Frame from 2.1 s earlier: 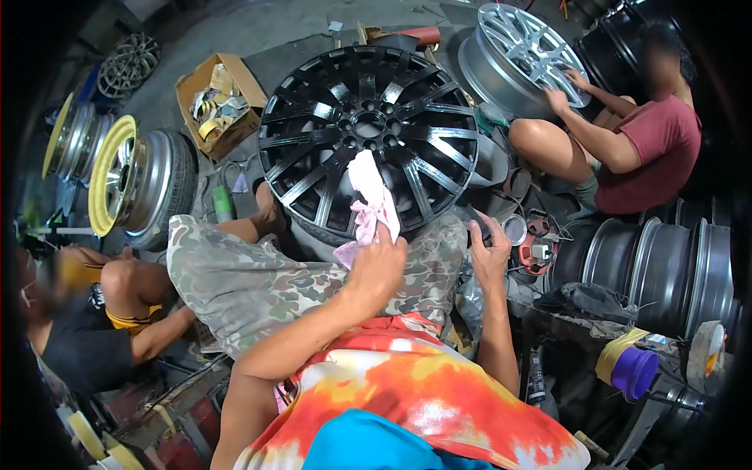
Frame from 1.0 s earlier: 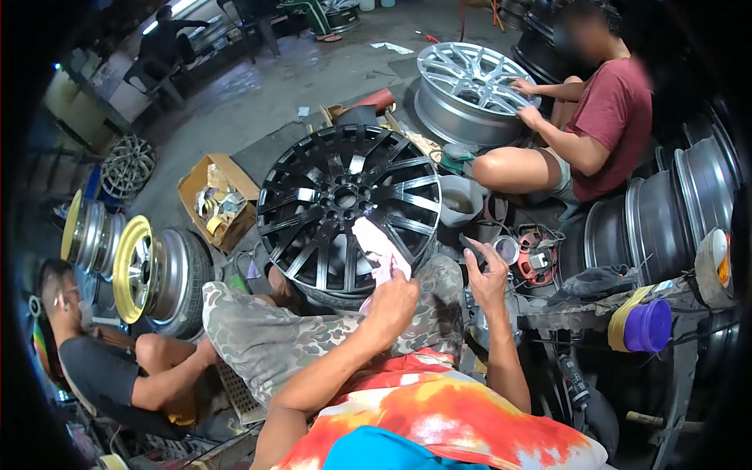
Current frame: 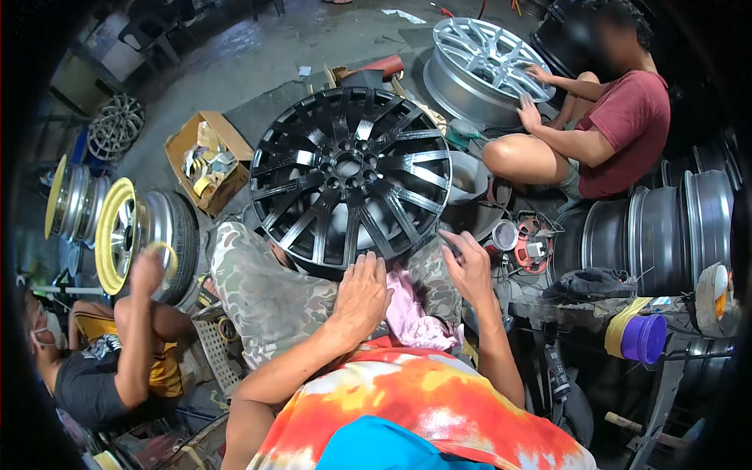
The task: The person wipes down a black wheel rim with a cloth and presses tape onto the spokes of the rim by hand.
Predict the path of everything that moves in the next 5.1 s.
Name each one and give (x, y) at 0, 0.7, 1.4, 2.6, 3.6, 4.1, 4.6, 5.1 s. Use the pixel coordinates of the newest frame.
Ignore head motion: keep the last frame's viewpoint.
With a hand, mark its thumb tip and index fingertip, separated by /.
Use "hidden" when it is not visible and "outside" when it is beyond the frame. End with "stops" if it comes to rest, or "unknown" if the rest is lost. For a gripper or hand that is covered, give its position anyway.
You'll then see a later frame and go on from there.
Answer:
small dark sanding block: (450, 244) (422, 231) (380, 174) (356, 152) (333, 163) (354, 154) (372, 172) (447, 157)
left hand: (387, 290)/(378, 256) (368, 265)/(363, 256) (335, 226)/(322, 216) (348, 242)/(335, 235) (338, 247)/(337, 243) (324, 195)/(313, 187) (278, 149)/(271, 147) (261, 199)/(251, 210)
right hand: (448, 246)/(446, 232) (422, 235)/(417, 222) (377, 172)/(375, 165) (356, 158)/(354, 155) (342, 174)/(334, 167) (361, 159)/(353, 152) (375, 173)/(371, 168) (442, 156)/(440, 148)

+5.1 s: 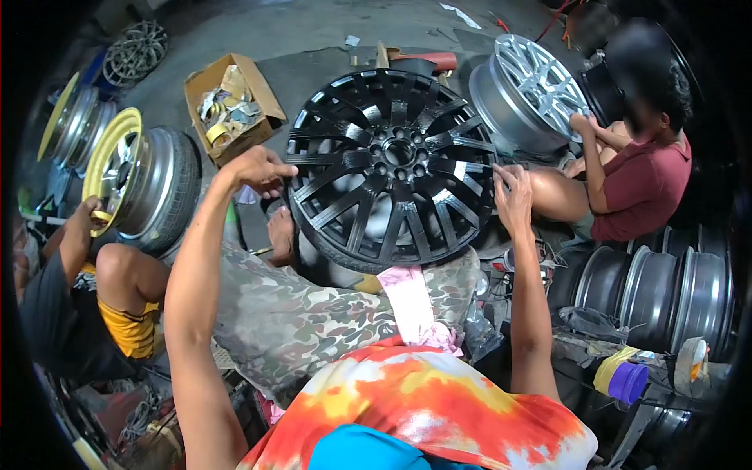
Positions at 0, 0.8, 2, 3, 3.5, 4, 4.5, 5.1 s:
small dark sanding block: (499, 176) (468, 209) (449, 208) (419, 250) (405, 189) (406, 185) (412, 207) (430, 245)
left hand: (296, 166)/(280, 174) (298, 113)/(288, 123) (310, 91)/(294, 103) (332, 108)/(316, 101) (336, 103)/(319, 101) (316, 108)/(303, 103) stops
right hand: (495, 174)/(494, 165) (462, 202)/(462, 198) (446, 211)/(444, 198) (419, 257)/(416, 242) (412, 202)/(408, 188) (416, 197)/(404, 186) (414, 207)/(411, 199) (436, 257)/(431, 246)

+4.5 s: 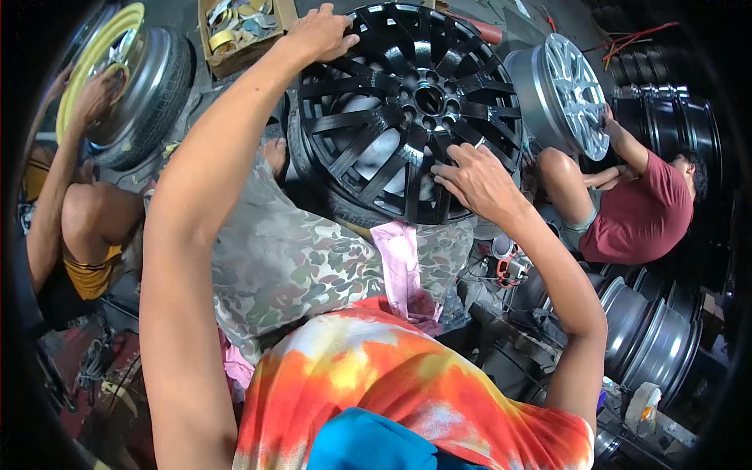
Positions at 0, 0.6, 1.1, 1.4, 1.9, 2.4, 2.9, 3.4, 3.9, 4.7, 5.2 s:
small dark sanding block: (438, 172) (451, 220) (428, 239) (423, 220) (432, 215) (462, 207) (455, 206) (456, 220) (466, 214) (467, 216) (456, 219)
left hand: (352, 37)/(344, 22) (354, 34)/(347, 20) (355, 31)/(340, 25) (357, 28)/(342, 23) (358, 33)/(352, 19) (413, 175)/(422, 169) (417, 162)/(420, 157) (424, 91)/(422, 87) (417, 84)/(415, 79) (428, 96)/(425, 92) (425, 94)/(422, 91)
right hand: (441, 173)/(439, 162) (454, 234)/(452, 221) (436, 244)/(429, 231) (425, 215)/(422, 209) (432, 209)/(427, 210) (461, 216)/(460, 206) (460, 206)/(458, 206) (468, 231)/(460, 216) (469, 228)/(465, 214) (467, 229)/(468, 215) (458, 222)/(460, 220)

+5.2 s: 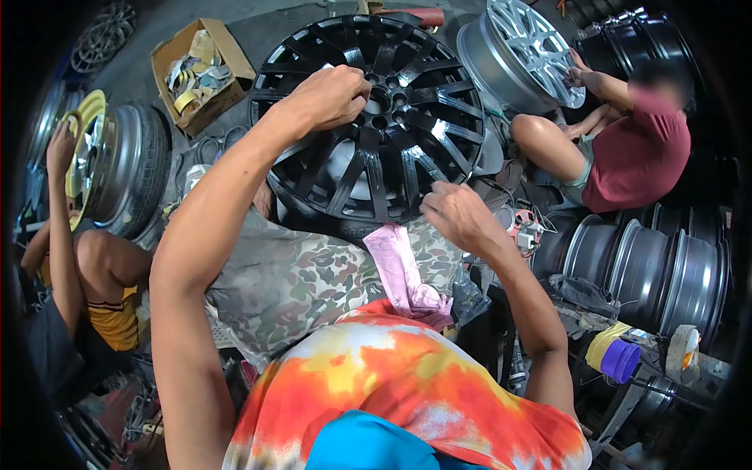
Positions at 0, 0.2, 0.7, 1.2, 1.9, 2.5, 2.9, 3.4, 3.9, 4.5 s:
pink cloth: (404, 280) (404, 280) (404, 280) (417, 276) (452, 254) (430, 206) (439, 203) (464, 197) (441, 161) (431, 204)
small dark sanding block: (428, 206) (462, 200) (464, 241) (427, 250) (434, 179) (397, 115) (393, 109) (360, 63) (352, 55) (344, 55)
left hand: (358, 98)/(358, 96) (363, 101)/(362, 99) (353, 84)/(355, 84) (354, 84)/(356, 84) (437, 180)/(441, 176) (396, 117)/(406, 108) (390, 110)/(401, 99) (377, 62)/(375, 51) (369, 51)/(363, 44) (359, 52)/(352, 45)
right hand: (430, 209)/(433, 206) (458, 205)/(454, 202) (460, 244)/(453, 236) (435, 261)/(438, 257) (494, 232)/(490, 233) (439, 222)/(425, 193) (420, 239)/(422, 215) (463, 205)/(466, 184) (411, 188)/(409, 161) (423, 230)/(417, 217)

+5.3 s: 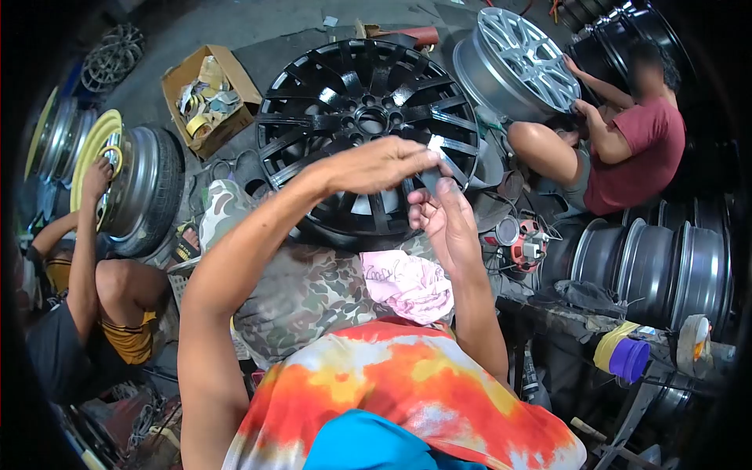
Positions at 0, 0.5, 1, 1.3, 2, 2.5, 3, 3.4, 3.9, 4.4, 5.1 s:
small dark sanding block: (432, 177) (480, 137) (458, 145) (442, 174) (390, 224) (383, 223) (388, 222) (415, 218) (412, 214) (423, 217) (436, 205)
left hand: (439, 150)/(442, 170) (285, 98)/(270, 106) (286, 153)/(284, 173) (271, 111)/(258, 124) (270, 85)/(264, 81) (325, 112)/(308, 114) (317, 103)/(298, 104) (323, 106)/(302, 107) stops
right hand: (442, 182)/(431, 172) (474, 135)/(472, 128) (453, 137)/(452, 134) (434, 164)/(434, 163) (398, 240)/(388, 223) (391, 232)/(384, 221) (399, 238)/(387, 223) (427, 230)/(413, 214) (415, 213)/(411, 207) (428, 228)/(419, 213) (432, 214)/(429, 206)

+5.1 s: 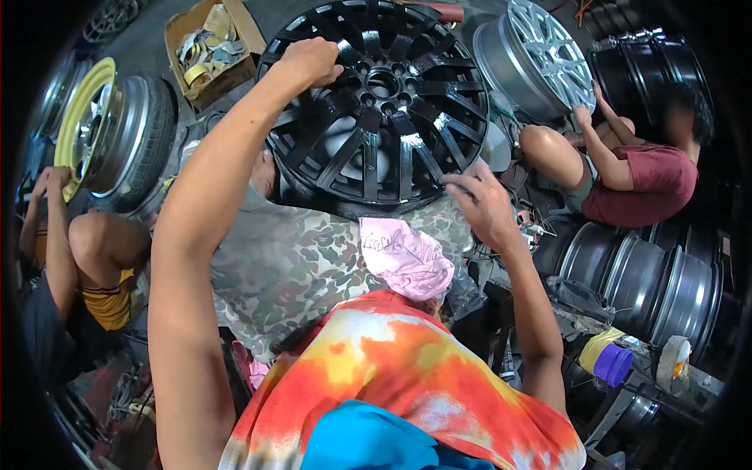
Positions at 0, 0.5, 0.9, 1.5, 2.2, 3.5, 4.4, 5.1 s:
small dark sanding block: (451, 183) (421, 165) (420, 165) (439, 192) (467, 125) (403, 200) (417, 195) (404, 196)
left hand: (339, 67)/(321, 62) (346, 63)/(326, 58) (343, 67)/(326, 61) (323, 53)/(306, 52) (274, 77)/(267, 100) (281, 33)/(261, 47) (275, 39)/(259, 57) (278, 32)/(266, 50)
right hand: (446, 192)/(443, 183) (445, 178)/(421, 160) (443, 177)/(423, 161) (443, 197)/(438, 189) (462, 117)/(461, 113) (421, 210)/(405, 198) (421, 196)/(413, 193) (399, 192)/(397, 186)

